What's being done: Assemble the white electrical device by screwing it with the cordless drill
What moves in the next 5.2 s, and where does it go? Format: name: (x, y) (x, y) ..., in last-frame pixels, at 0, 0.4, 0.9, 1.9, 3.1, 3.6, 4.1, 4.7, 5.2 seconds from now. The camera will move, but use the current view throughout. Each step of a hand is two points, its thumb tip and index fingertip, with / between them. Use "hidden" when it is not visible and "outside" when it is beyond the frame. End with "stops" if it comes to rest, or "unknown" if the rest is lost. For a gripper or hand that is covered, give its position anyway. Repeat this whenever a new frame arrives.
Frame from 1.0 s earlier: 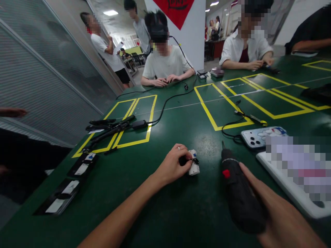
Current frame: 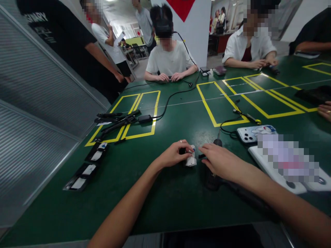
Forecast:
white circuit breaker: (191, 157) (191, 157) (191, 157) (191, 157) (191, 157) (191, 157) (191, 157) (188, 156) (198, 144)
black mounting bracket: hidden hidden hidden (179, 155) (179, 155) (179, 155) (179, 155) (183, 159) (154, 151)
small black retaining clip: (187, 150) (179, 149) (183, 148) (192, 149) (153, 141) stops
left hand: (192, 156)/(194, 153) (184, 155)/(186, 153) (188, 154)/(189, 151) (190, 151)/(192, 149) (153, 142)/(156, 141) (157, 140)/(159, 135) (178, 143)/(179, 141) (185, 147)/(187, 147) (154, 143)/(157, 141)

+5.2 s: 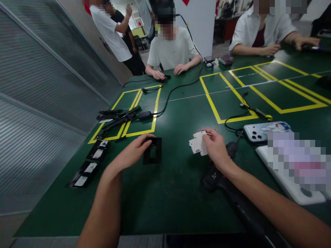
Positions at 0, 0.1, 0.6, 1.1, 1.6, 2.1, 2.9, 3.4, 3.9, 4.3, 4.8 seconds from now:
white circuit breaker: (199, 143) (199, 143) (186, 150) (137, 177) (134, 179) (131, 180) (136, 172) (137, 174) (134, 172) (135, 174) (135, 174)
black mounting bracket: (153, 151) (132, 165) (133, 176) (133, 181) (135, 185) (137, 189) (139, 182) (139, 184) (141, 177) (143, 175) hidden
small black retaining clip: (154, 140) (154, 140) (154, 140) (154, 140) (154, 140) (154, 140) (154, 140) (154, 140) (154, 140) (146, 149) (133, 166)
left hand: (151, 143)/(155, 140) (135, 153)/(139, 149) (125, 170)/(123, 165) (147, 179)/(134, 168) (144, 182)/(135, 169) (150, 181)/(136, 173) (150, 177)/(134, 167) (149, 179)/(134, 171) (146, 176)/(131, 171) (131, 178)/(131, 174) (128, 178)/(130, 174)
right hand: (204, 136)/(201, 131) (203, 136)/(201, 131) (191, 141)/(186, 135) (138, 169)/(140, 160) (132, 175)/(135, 167) (123, 178)/(134, 161) (137, 159)/(143, 161) (135, 168)/(140, 164) (157, 142)/(161, 138) (154, 139)/(155, 137) (133, 169)/(132, 169)

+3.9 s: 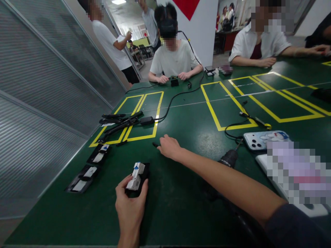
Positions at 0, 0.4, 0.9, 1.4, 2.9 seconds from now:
small black retaining clip: (155, 145) (147, 155) (134, 171) (134, 175) (135, 181)
left hand: (147, 182)/(132, 176) (132, 184)/(131, 179) (129, 183)/(130, 180) (132, 180)/(131, 175) (131, 183)/(131, 181)
right hand: (159, 147)/(162, 143) (155, 144)/(156, 142) (134, 174)/(133, 174) (140, 177)/(137, 179) (139, 181)/(136, 182)

